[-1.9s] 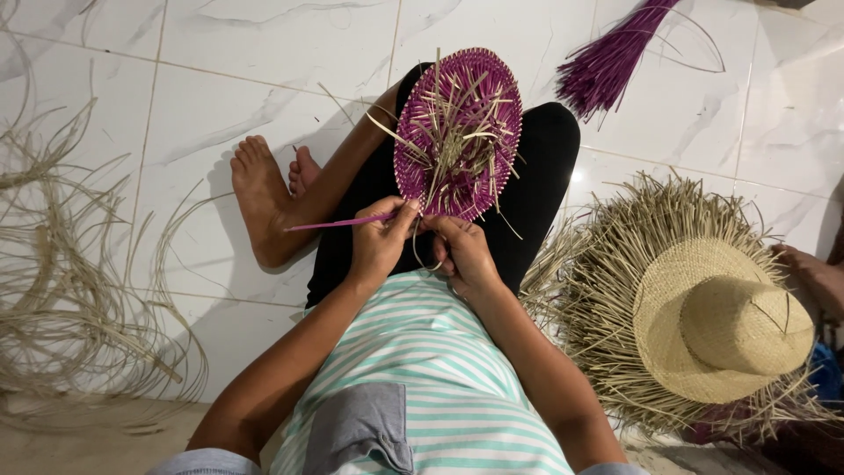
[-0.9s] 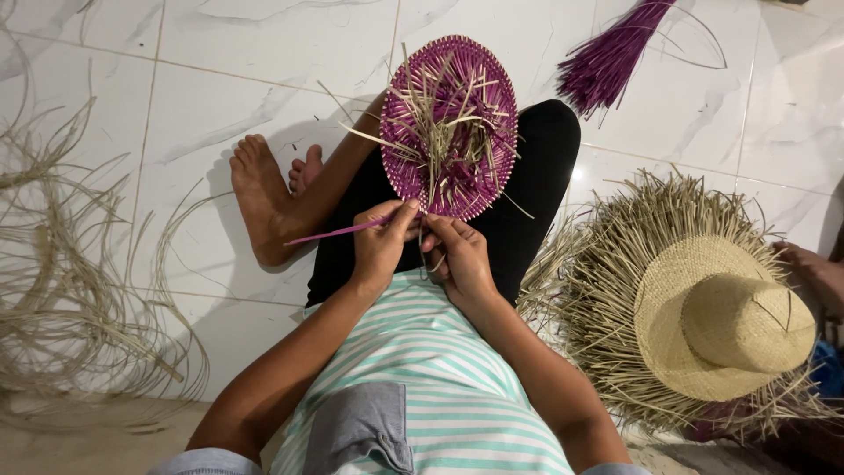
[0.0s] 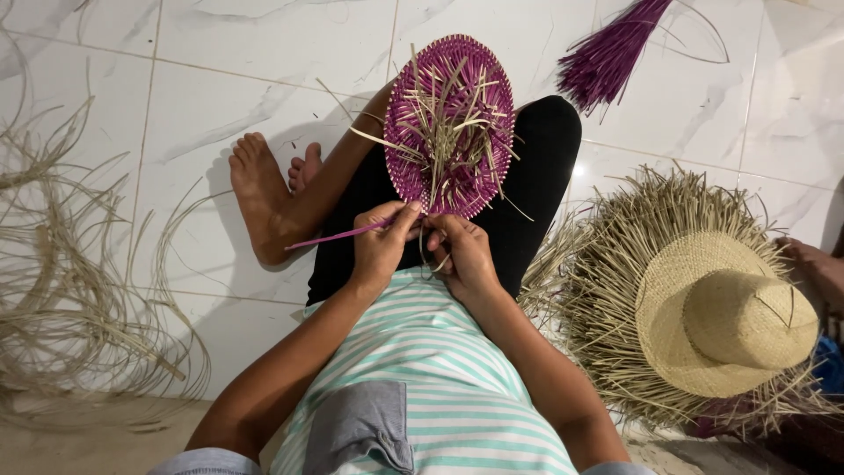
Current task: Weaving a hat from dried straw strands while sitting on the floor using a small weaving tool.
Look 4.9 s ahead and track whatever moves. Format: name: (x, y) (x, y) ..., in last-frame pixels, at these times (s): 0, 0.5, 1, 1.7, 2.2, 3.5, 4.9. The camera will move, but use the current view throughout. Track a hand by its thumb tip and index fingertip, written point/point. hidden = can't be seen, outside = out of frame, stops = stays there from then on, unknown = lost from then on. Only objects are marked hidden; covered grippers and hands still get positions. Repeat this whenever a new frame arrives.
small purple woven straw hat: (450, 127) (443, 124) (439, 123) (440, 125) (451, 163) (444, 176) (445, 174)
left hand: (417, 203)/(421, 209) (415, 202)/(418, 209) (414, 202)/(417, 209) (412, 203)/(416, 212) (396, 191)/(390, 199) (363, 191)/(367, 192) (366, 183)/(370, 185)
right hand: (434, 218)/(431, 228) (434, 218)/(429, 220) (431, 218)/(426, 222) (428, 215)/(423, 223) (497, 177)/(536, 155) (490, 197)/(495, 202) (490, 197)/(496, 203)

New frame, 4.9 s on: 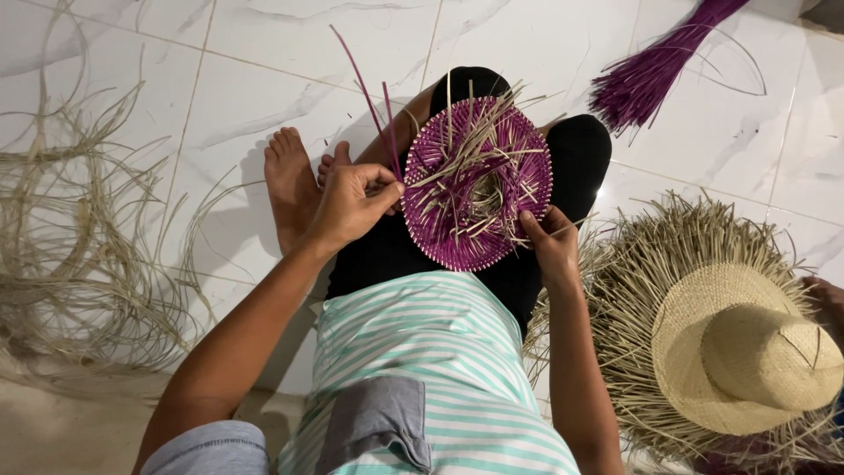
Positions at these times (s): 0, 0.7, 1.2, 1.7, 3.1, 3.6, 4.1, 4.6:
left hand: (399, 186)/(402, 189) (398, 186)/(402, 189) (417, 201)/(418, 203) (417, 214)/(421, 220) (426, 210)/(429, 221) (428, 215)/(428, 221) (421, 204)/(423, 208) (420, 208)/(423, 212)
right hand: (518, 209)/(523, 216) (520, 211)/(525, 216) (466, 207)/(463, 200) (426, 211)/(430, 211) (533, 113)/(534, 121) (508, 110)/(519, 115) (446, 215)/(464, 214) (446, 212)/(454, 216)

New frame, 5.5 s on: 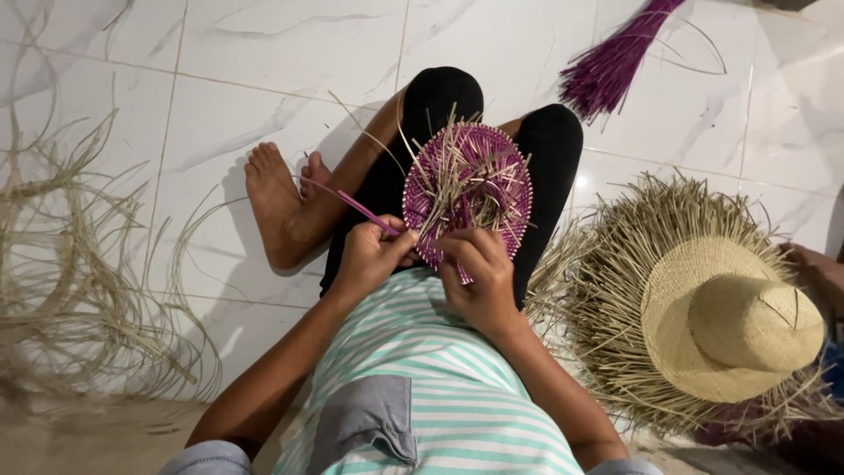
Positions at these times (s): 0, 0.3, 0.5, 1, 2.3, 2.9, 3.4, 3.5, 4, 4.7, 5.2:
small purple woven straw hat: (467, 198) (474, 202) (477, 202) (485, 207) (437, 158) (441, 143) (453, 141) (453, 140) (451, 142) (470, 149) (463, 142)
left hand: (414, 234)/(411, 238) (404, 241)/(411, 247) (406, 256)/(404, 254) (416, 267)/(432, 241) (415, 215)/(414, 220) (418, 220)/(416, 225) (424, 228)/(423, 220) (424, 229)/(422, 221) (427, 228)/(424, 215) (436, 234)/(436, 222) (430, 231)/(430, 217)
right hand: (451, 256)/(430, 246) (394, 243)/(397, 231) (394, 243)/(393, 234) (419, 248)/(417, 242) (466, 253)/(461, 253) (440, 250)/(436, 254) (438, 247)/(437, 253) (439, 247)/(437, 252) (447, 251)/(440, 250) stops

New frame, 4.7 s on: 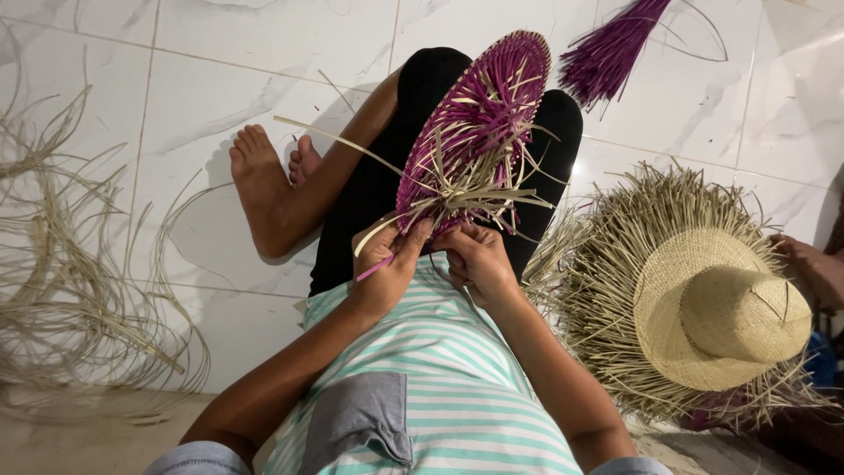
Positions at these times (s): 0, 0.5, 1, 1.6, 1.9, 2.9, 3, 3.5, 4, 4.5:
small purple woven straw hat: (472, 137) (466, 130) (446, 164) (458, 162) (462, 159) (481, 159) (479, 157) (480, 167) (469, 143) (466, 134)
left hand: (435, 227)/(435, 215) (429, 224)/(429, 210) (372, 179)/(273, 123) (442, 234)/(441, 249) (438, 253)/(431, 260) (456, 207)/(454, 178) (397, 200)/(393, 198) (433, 205)/(431, 207) (436, 210)/(440, 216) (437, 217)/(441, 224)
right hand: (441, 238)/(444, 247) (445, 237)/(444, 244) (459, 239)/(460, 228) (452, 237)/(446, 233) (441, 248)/(448, 249) (444, 229)/(444, 229) (459, 234)/(462, 222) (489, 230)/(486, 223) (464, 247)/(461, 251) (472, 251)/(467, 253)

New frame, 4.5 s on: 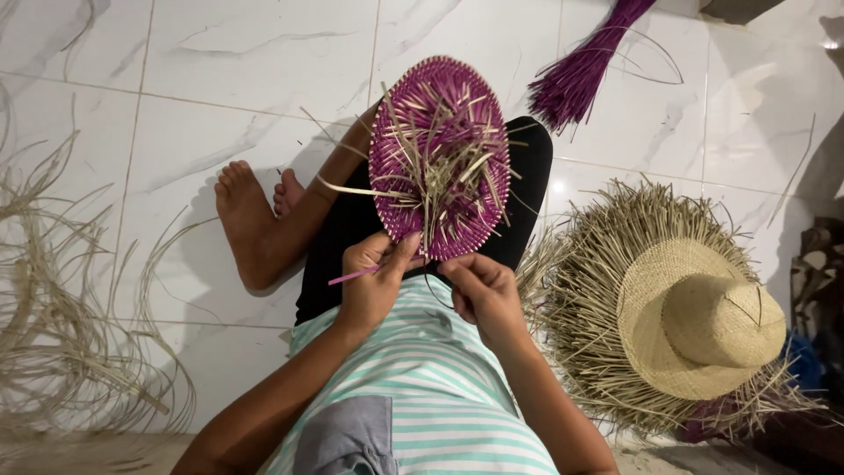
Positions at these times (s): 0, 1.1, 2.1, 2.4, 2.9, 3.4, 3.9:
small purple woven straw hat: (439, 158) (465, 144) (421, 151) (423, 146) (410, 159) (409, 165) (411, 166)
left hand: (416, 236)/(421, 242) (426, 246)/(430, 243) (413, 234)/(419, 244) (413, 236)/(418, 247) (397, 223)/(399, 242) (383, 220)/(388, 231) (395, 222)/(396, 233)
right hand: (452, 266)/(447, 269) (445, 259)/(436, 260) (437, 259)/(431, 263) (436, 257)/(430, 263) (426, 241)/(420, 240) (401, 238)/(395, 241) (417, 189)/(415, 190)

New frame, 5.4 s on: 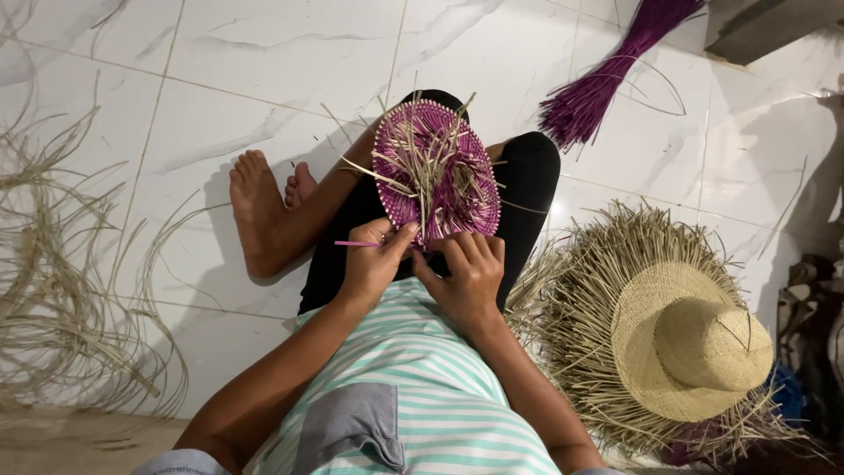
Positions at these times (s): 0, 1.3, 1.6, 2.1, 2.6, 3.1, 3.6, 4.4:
left hand: (415, 227)/(412, 246) (404, 230)/(406, 237) (397, 227)/(403, 229) (402, 235)/(397, 231) (394, 232)/(390, 230) (390, 218)/(384, 227) (396, 234)/(388, 224) (399, 232)/(394, 231)
right hand: (413, 247)/(432, 252) (405, 215)/(410, 210) (402, 209)/(409, 206) (400, 203)/(403, 204) (401, 191)/(406, 192) (400, 184)/(407, 186) (402, 183)/(408, 180) (418, 187)/(421, 171)

